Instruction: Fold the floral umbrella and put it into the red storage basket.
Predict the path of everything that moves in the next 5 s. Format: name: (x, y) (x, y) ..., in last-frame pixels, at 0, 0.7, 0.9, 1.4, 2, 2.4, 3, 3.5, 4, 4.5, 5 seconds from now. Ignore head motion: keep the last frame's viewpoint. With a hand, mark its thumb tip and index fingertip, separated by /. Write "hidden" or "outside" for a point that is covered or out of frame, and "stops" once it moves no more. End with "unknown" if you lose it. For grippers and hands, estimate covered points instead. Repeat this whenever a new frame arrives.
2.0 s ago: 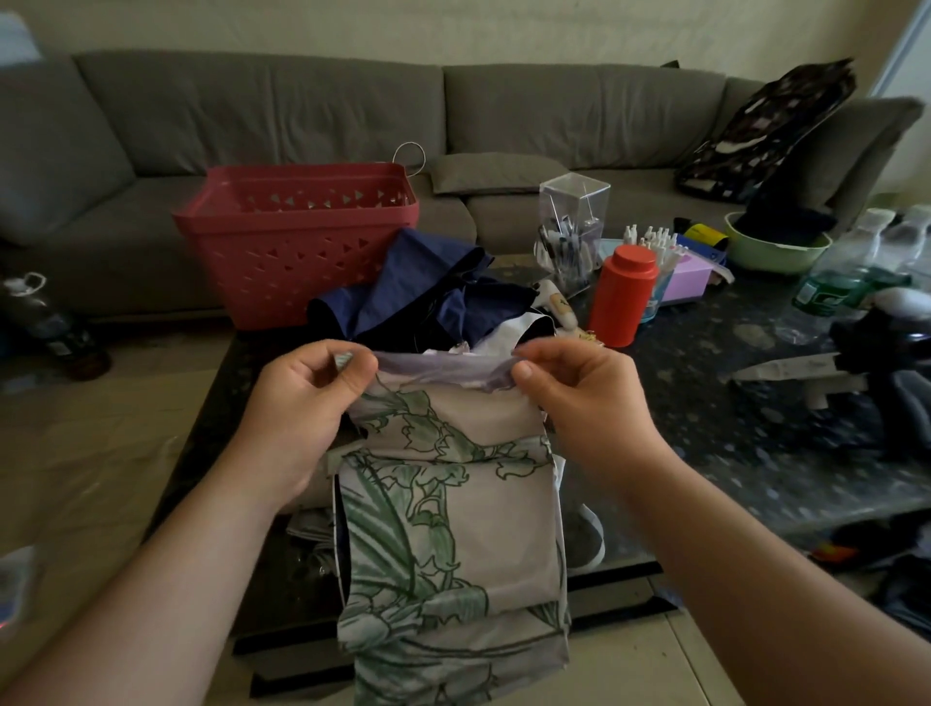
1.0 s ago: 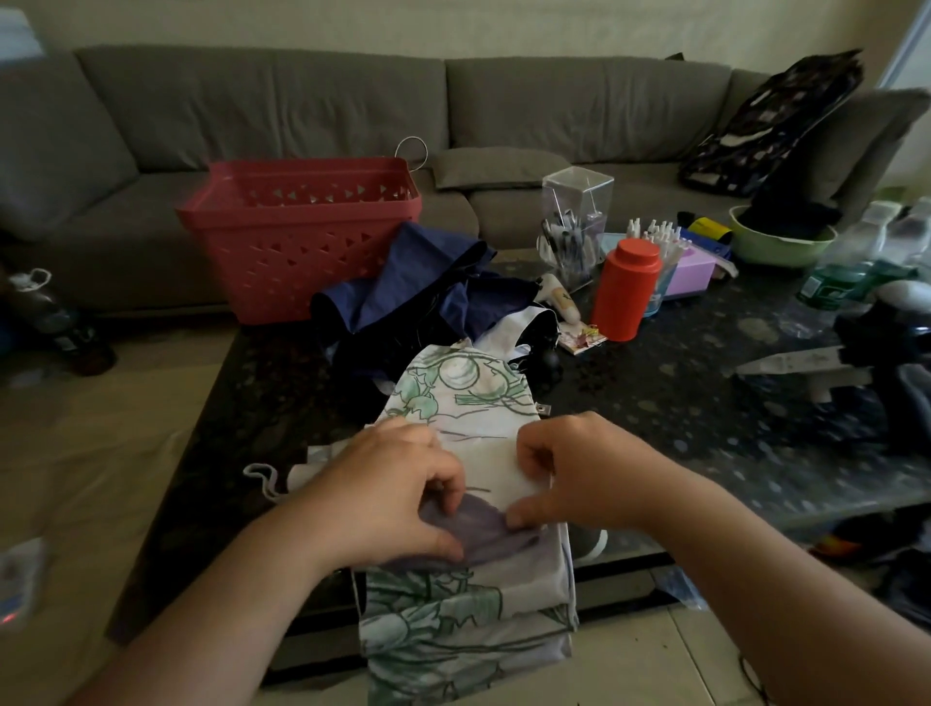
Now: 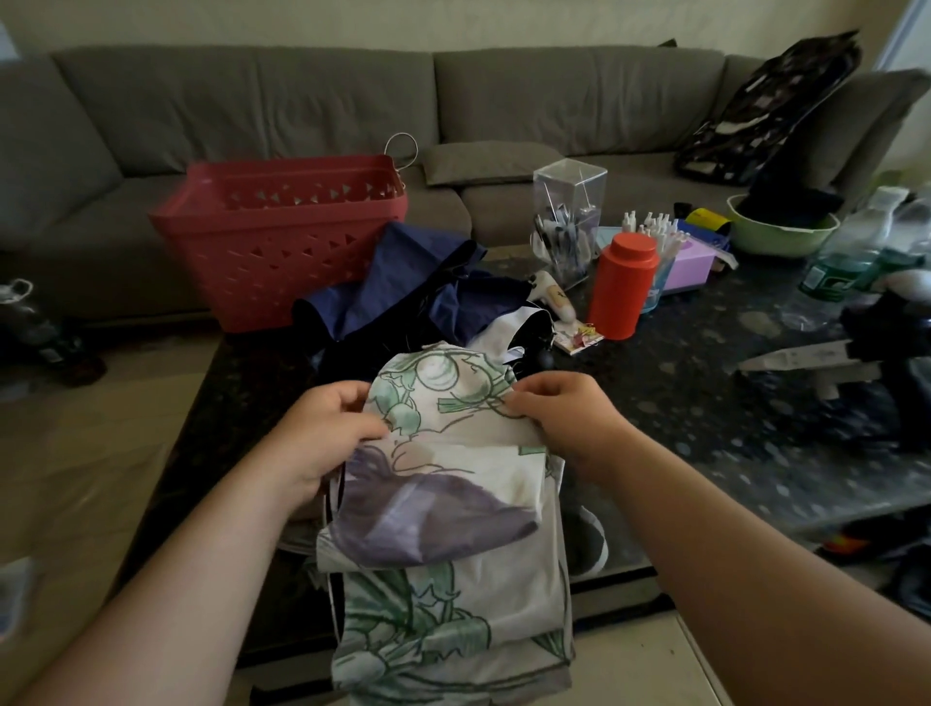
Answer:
floral folding umbrella: (448, 509) (448, 511) (443, 513) (441, 512) (440, 527) (446, 564) (454, 547) (451, 545) (447, 549) (445, 571) (466, 563)
left hand: (384, 433)/(397, 410) (416, 429)/(426, 380) (406, 369)/(411, 363) (376, 361)/(383, 363) (369, 393)/(343, 344) (379, 582)/(419, 536) (458, 524)/(451, 443) (386, 561)/(406, 455) (267, 456)/(299, 406) (323, 574)/(368, 518) (459, 623)/(492, 552)
right hand: (504, 403)/(505, 404) (505, 367)/(498, 390) (496, 375)/(496, 391) (516, 367)/(502, 390) (516, 399)/(524, 377) (537, 531)/(501, 535) (488, 495)/(508, 477) (487, 538)/(495, 475) (489, 530)/(494, 485) (487, 530)/(497, 489) (490, 531)/(503, 476)

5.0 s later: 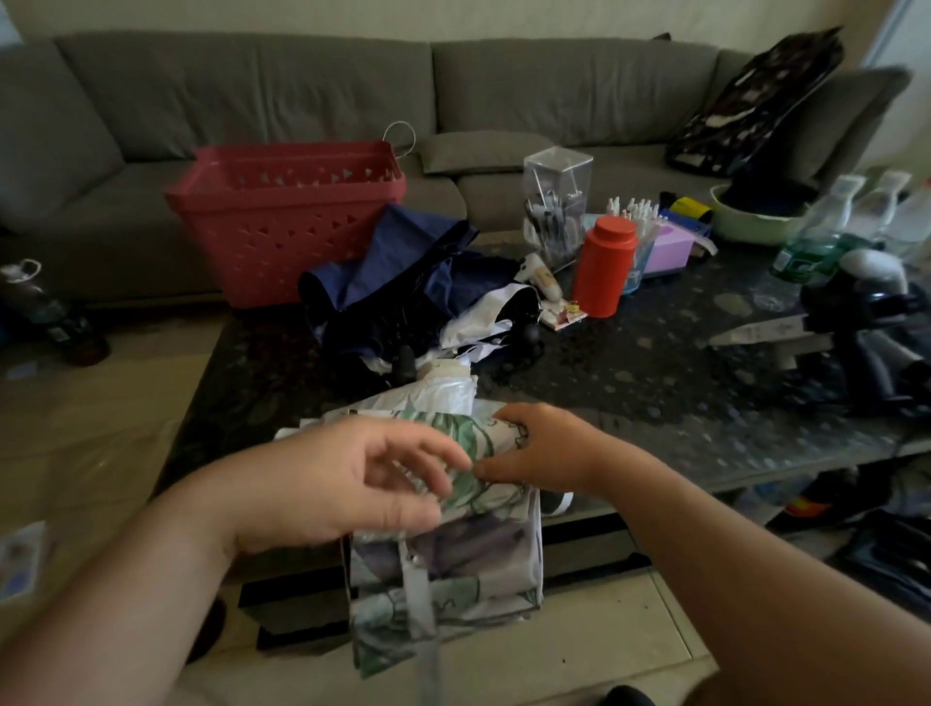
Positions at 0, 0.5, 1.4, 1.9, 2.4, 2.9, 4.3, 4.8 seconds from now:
floral folding umbrella: (454, 502) (442, 491) (444, 507) (440, 489) (438, 467) (423, 389) (394, 287) (385, 304)
left hand: (444, 518)/(473, 466) (446, 437)/(442, 396) (453, 510)/(427, 444) (438, 502)/(429, 417) (413, 477)/(414, 427) (384, 408)/(395, 379) (398, 323)/(396, 318) (374, 319)/(360, 305)
right hand: (474, 472)/(488, 431) (455, 431)/(454, 422) (474, 519)/(465, 458) (477, 481)/(479, 453) (460, 455)/(440, 410) (511, 296)/(465, 322) (404, 376)/(421, 401) (394, 399)/(466, 426)

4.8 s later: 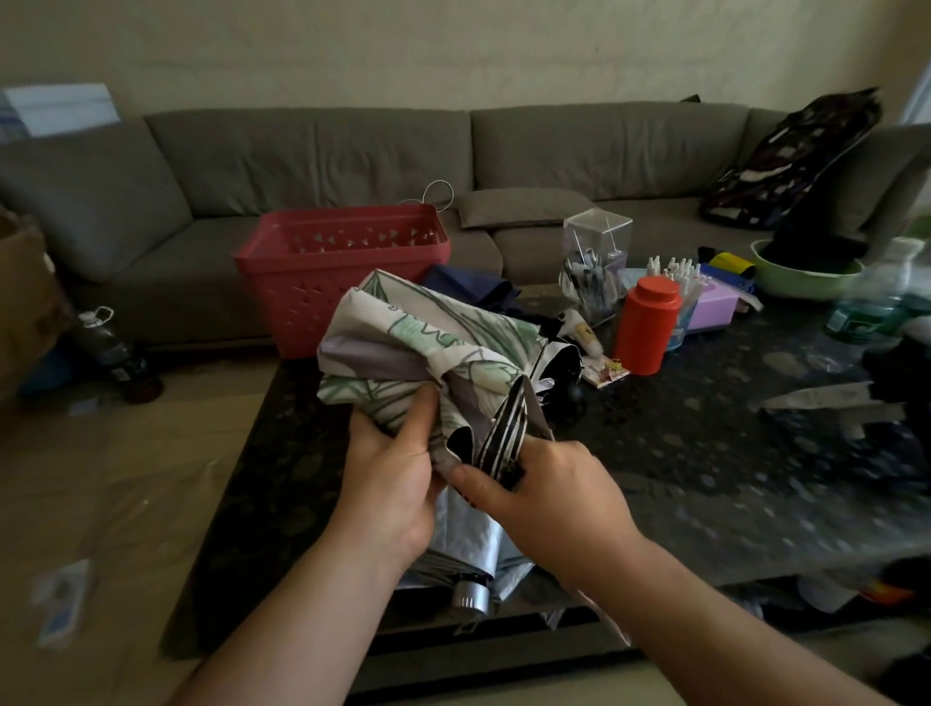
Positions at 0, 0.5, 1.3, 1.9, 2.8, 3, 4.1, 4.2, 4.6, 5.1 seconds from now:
floral folding umbrella: (441, 371) (402, 386) (446, 403) (480, 393) (464, 389) (485, 415) (466, 421) (470, 423) (495, 436) (479, 433)
left hand: (430, 386)/(415, 370) (403, 383)/(365, 367) (456, 410)/(404, 371) (507, 451)/(457, 357) (473, 447)/(428, 349) (491, 454)/(453, 346) (484, 470)/(464, 367) (491, 474)/(469, 375) (491, 501)/(489, 389) (486, 474)/(464, 371)
right hand: (450, 470)/(519, 497) (493, 441)/(506, 442) (504, 384)/(502, 374) (492, 375)/(529, 363) (488, 364)/(508, 380) (507, 355)/(525, 372) (475, 407)/(485, 360) (475, 388)/(499, 364) (529, 391)/(534, 389) (515, 386)/(503, 359)

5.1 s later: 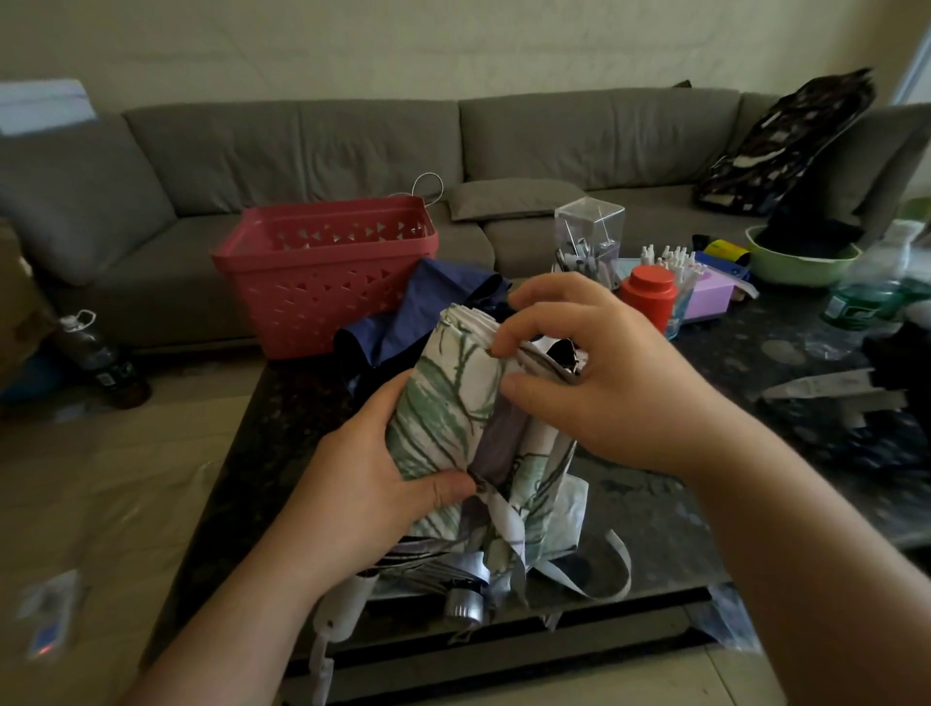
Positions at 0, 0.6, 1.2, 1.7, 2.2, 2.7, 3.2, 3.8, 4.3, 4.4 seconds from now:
floral folding umbrella: (465, 437) (468, 433) (473, 433) (495, 454) (468, 420) (462, 426) (470, 437) (464, 443) (484, 448) (482, 445)
left hand: (475, 479)/(449, 371) (476, 480)/(452, 370) (487, 472)/(467, 379) (503, 514)/(491, 394) (476, 486)/(459, 378) (469, 497)/(457, 392) (479, 506)/(461, 385) (467, 501)/(460, 385) (486, 502)/(483, 385) (491, 495)/(486, 404)
right hand: (503, 386)/(489, 358) (495, 383)/(489, 350) (498, 354)/(518, 372) (502, 333)/(513, 353) (501, 355)/(533, 327) (506, 373)/(499, 359) (510, 348)/(503, 354) (500, 382)/(507, 373) (484, 377)/(502, 312) (456, 398)/(481, 263)

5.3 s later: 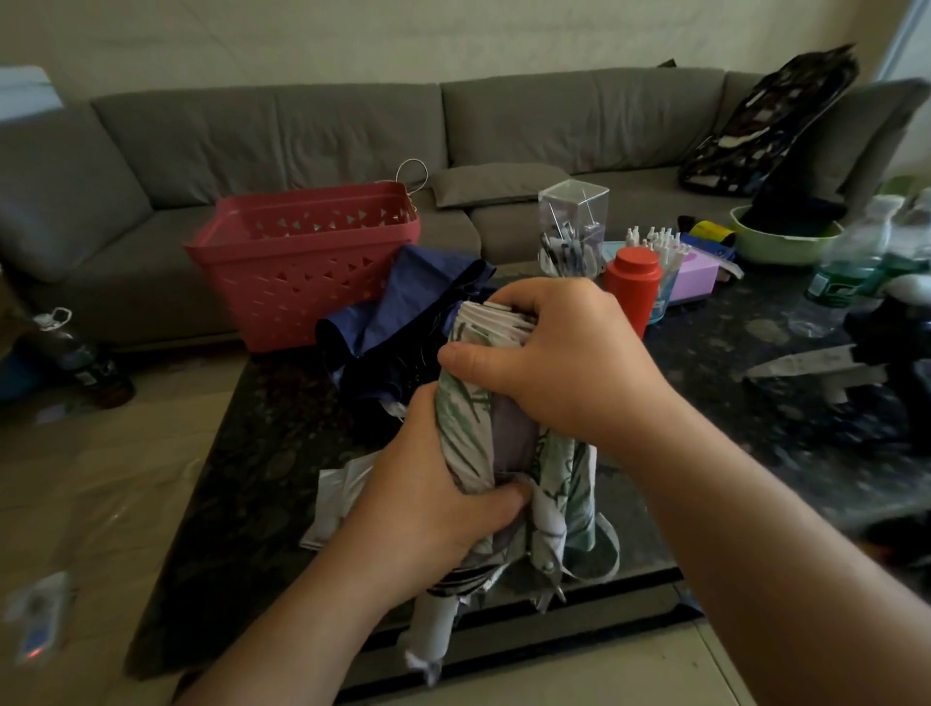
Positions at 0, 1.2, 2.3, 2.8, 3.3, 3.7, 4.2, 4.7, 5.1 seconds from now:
floral folding umbrella: (502, 444) (423, 375) (420, 381) (425, 402) (416, 391) (420, 381) (431, 394) (451, 418) (443, 413)
left hand: (531, 487)/(487, 387) (461, 458)/(392, 336) (451, 446)/(378, 341) (439, 476)/(407, 367) (430, 467)/(387, 370) (449, 453)/(388, 353) (455, 464)/(408, 359) (476, 477)/(448, 360) (471, 467)/(431, 375)
right hand: (446, 351)/(485, 346) (484, 332)/(482, 289) (475, 373)/(443, 337) (501, 389)/(489, 379) (472, 362)/(473, 332) (467, 351)/(526, 321) (474, 341)/(489, 344) (489, 336)/(485, 321) (488, 341)/(481, 338)

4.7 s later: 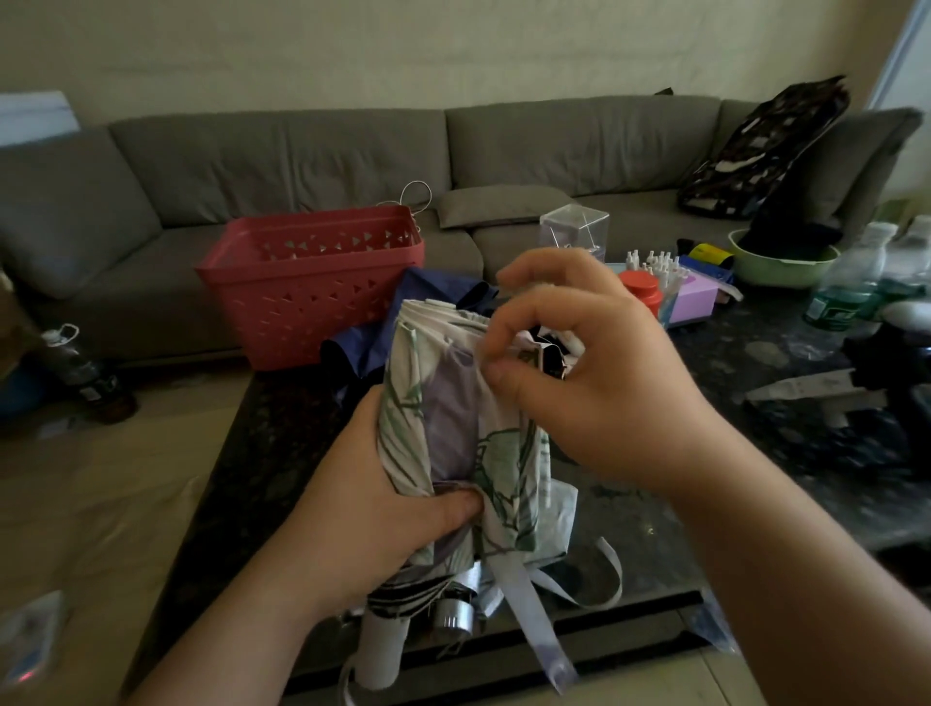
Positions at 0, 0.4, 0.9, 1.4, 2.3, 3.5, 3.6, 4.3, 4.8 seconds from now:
floral folding umbrella: (454, 444) (446, 438) (450, 439) (447, 470) (481, 496) (421, 402) (418, 399) (403, 383) (406, 388)
left hand: (478, 502)/(452, 386) (473, 492)/(435, 401) (476, 494)/(438, 404) (460, 524)/(446, 405) (485, 567)/(473, 412) (436, 480)/(378, 359) (430, 479)/(377, 359) (408, 456)/(368, 349) (410, 464)/(368, 354)
right hand: (491, 365)/(488, 351) (491, 370)/(484, 366) (493, 378)/(489, 372) (492, 382)/(483, 390) (446, 402)/(480, 389) (493, 404)/(490, 385) (489, 431)/(482, 409) (481, 370)/(477, 371) (471, 393)/(473, 398)

